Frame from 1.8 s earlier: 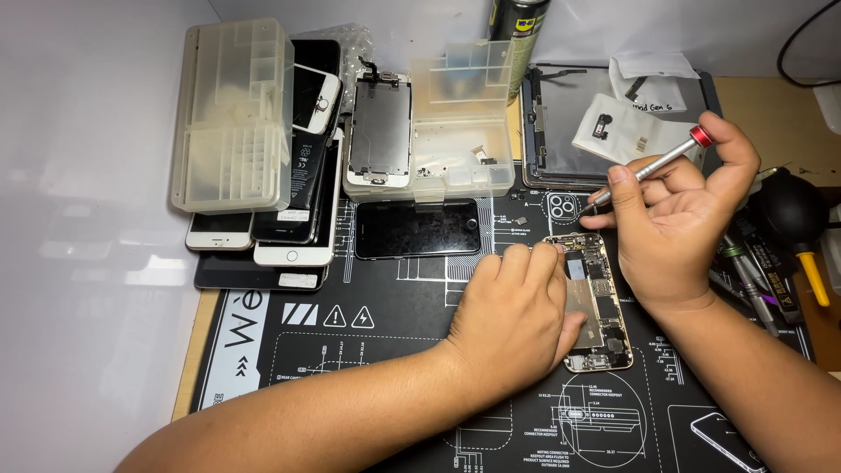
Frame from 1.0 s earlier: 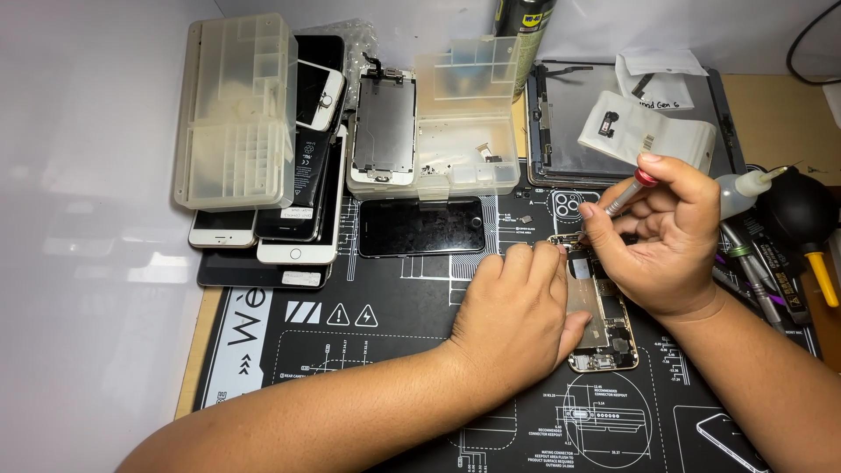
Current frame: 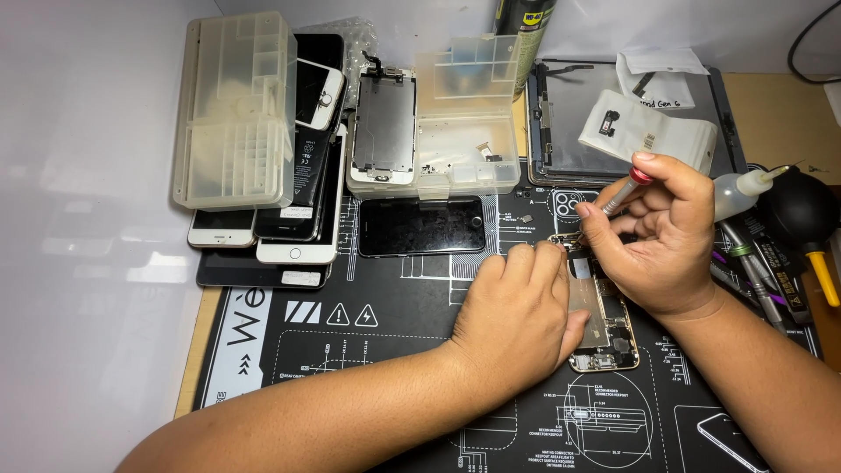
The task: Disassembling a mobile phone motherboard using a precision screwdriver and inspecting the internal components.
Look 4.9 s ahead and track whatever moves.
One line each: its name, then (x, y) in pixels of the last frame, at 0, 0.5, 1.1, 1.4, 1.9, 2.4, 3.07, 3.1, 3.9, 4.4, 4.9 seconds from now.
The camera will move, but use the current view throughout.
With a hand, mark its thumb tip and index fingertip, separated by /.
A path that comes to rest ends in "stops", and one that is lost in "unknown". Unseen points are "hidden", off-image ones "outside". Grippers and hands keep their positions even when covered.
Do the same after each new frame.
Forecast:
red-capped precision screwdriver: (612, 205) (606, 210) (599, 224) (605, 223) (605, 226) (607, 224) (599, 221) (599, 220) (605, 217) (597, 220) (559, 227)
left hand: (590, 318)/(553, 266) (588, 318)/(560, 242) (587, 316)/(554, 254) (587, 316)/(556, 245) (586, 314)/(558, 244) (586, 313)/(554, 258) (614, 371)/(582, 293) (614, 376)/(580, 294) (613, 377)/(580, 293) (613, 376)/(578, 293) (613, 375)/(565, 337)
right hand: (581, 215)/(640, 168) (575, 220)/(631, 176) (597, 228)/(629, 187) (595, 219)/(636, 195) (608, 220)/(639, 202) (594, 215)/(636, 203) (595, 221)/(634, 190) (594, 220)/(633, 189) (592, 226)/(644, 180) (584, 231)/(627, 185) (548, 241)/(584, 188)

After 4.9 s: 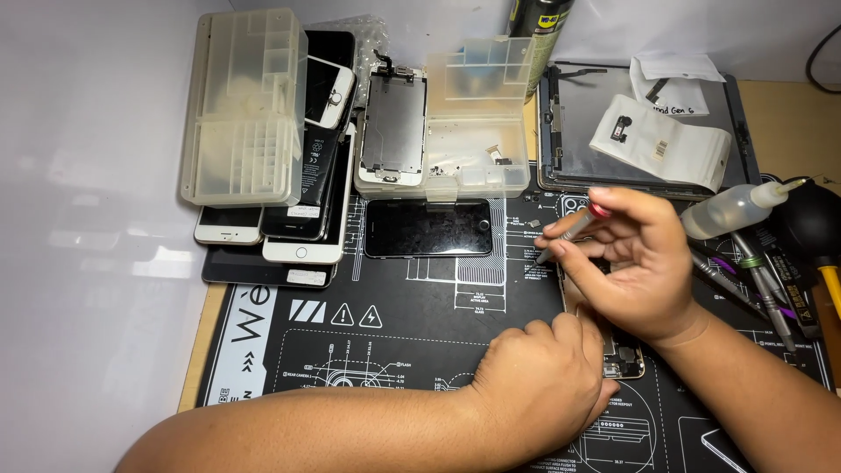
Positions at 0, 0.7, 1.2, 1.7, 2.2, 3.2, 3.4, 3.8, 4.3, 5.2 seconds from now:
red-capped precision screwdriver: (568, 236) (561, 231) (567, 229) (566, 224) (563, 218) (565, 213) (574, 214) (645, 194) (666, 209) (659, 214)
left hand: (617, 386)/(570, 346) (615, 384)/(581, 306) (614, 383)/(584, 303) (615, 383)/(585, 303) (615, 385)/(585, 302) (614, 383)/(585, 302) (616, 385)/(585, 302) (571, 299)/(562, 291) (584, 278)/(581, 255) (581, 270)/(574, 277)
right hand: (556, 250)/(595, 198) (558, 243)/(591, 189) (563, 238)/(601, 183) (554, 229)/(598, 176) (560, 229)/(588, 174) (562, 219)/(585, 166) (572, 215)/(600, 162) (644, 183)/(709, 144) (662, 192)/(740, 164) (658, 198)/(732, 174)

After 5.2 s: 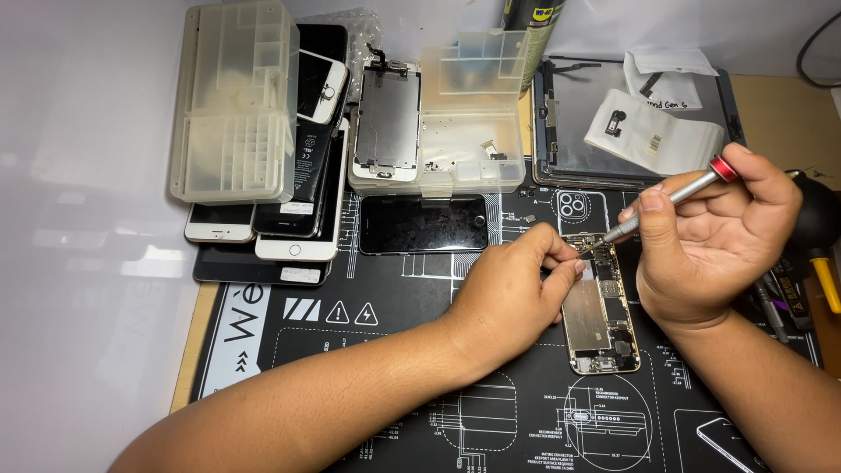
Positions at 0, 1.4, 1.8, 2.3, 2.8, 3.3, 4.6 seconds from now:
red-capped precision screwdriver: (657, 206) (679, 198) (613, 227) (609, 223) (602, 222) (594, 232) (598, 232)
left hand: (579, 263)/(572, 270) (585, 307)/(574, 305) (585, 344)/(580, 338) (584, 342)/(580, 344) (584, 342)/(580, 344) (584, 343)/(580, 345) (597, 348)/(582, 339)
right hand: (656, 190)/(729, 164) (674, 183)/(755, 158) (596, 229)/(670, 192) (589, 226)/(643, 191) (582, 227)/(633, 190) (568, 232)/(615, 214) (583, 226)/(620, 217)

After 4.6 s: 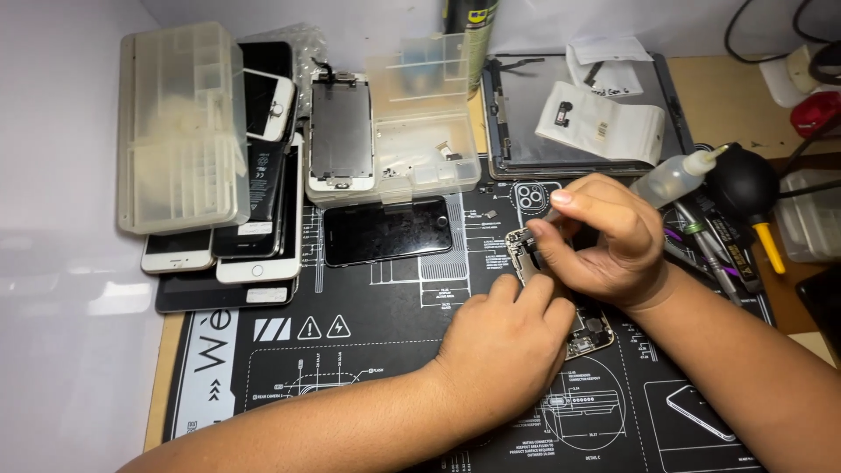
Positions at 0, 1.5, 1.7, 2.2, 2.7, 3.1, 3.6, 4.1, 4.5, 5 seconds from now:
left hand: (564, 332)/(549, 324) (589, 362)/(555, 337) (587, 360)/(555, 329) (575, 348)/(565, 304) (578, 354)/(565, 305) (557, 352)/(564, 306) stops
right hand: (535, 214)/(565, 203) (532, 230)/(548, 208) (529, 229)/(548, 206) (534, 223)/(553, 196) (533, 221)/(553, 190) (547, 222)/(562, 199) (546, 219)/(570, 196) stops

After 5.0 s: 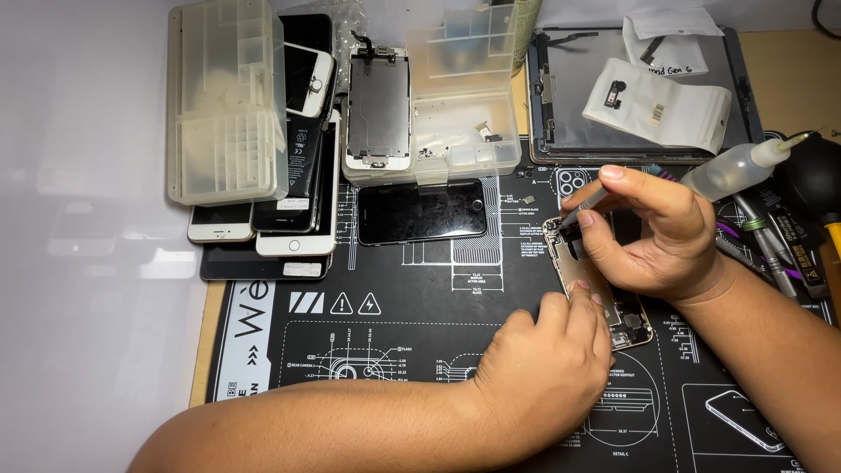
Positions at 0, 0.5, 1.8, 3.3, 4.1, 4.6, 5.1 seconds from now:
red-capped precision screwdriver: (585, 205) (605, 196) (620, 190) (572, 193) (604, 209) stops
opened phone with exposed motherboard: (598, 282) (597, 283) (566, 289) (556, 297) stops
green-capped precision screwdriver: (775, 260) (775, 260) (775, 260) (775, 260) (772, 262) (757, 280) (764, 276)
left hand: (588, 342)/(596, 298) (588, 341)/(594, 299) (597, 329)/(587, 347) stops
right hand: (585, 209)/(614, 176) (607, 202)/(655, 163) (611, 183)/(601, 174) (586, 194)/(586, 194) (757, 247)/(800, 240) (749, 253)/(779, 228) (761, 236)/(768, 234)

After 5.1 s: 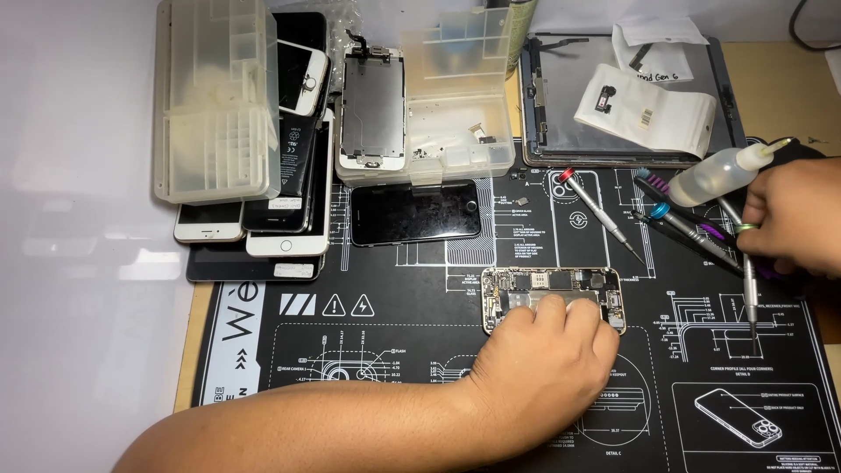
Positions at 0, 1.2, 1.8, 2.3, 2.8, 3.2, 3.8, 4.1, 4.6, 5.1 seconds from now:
opened phone with exposed motherboard: (553, 300) (552, 299) (552, 299) (545, 291) (537, 286) stops
green-capped precision screwdriver: (749, 279) (666, 285) (618, 148) (564, 180) (555, 183) (558, 179) (563, 178) (560, 179) (561, 186) (500, 254)
left hand: (578, 339)/(581, 353) (653, 340)/(611, 349) (649, 373)/(623, 388) (597, 338)/(592, 348) (594, 334)/(590, 340) (595, 333)/(590, 339) (593, 332)/(590, 337) (593, 332)/(590, 337) (590, 337)/(585, 332) (587, 353)/(578, 361)
right hand: (745, 240)/(752, 239) (680, 280)/(683, 194) (584, 179)/(619, 104) (552, 198)/(599, 121) (549, 199)/(592, 125) (550, 194)/(597, 120) (552, 191)/(604, 119) (550, 193)/(598, 118) (554, 201)/(604, 131) (506, 276)/(541, 216)

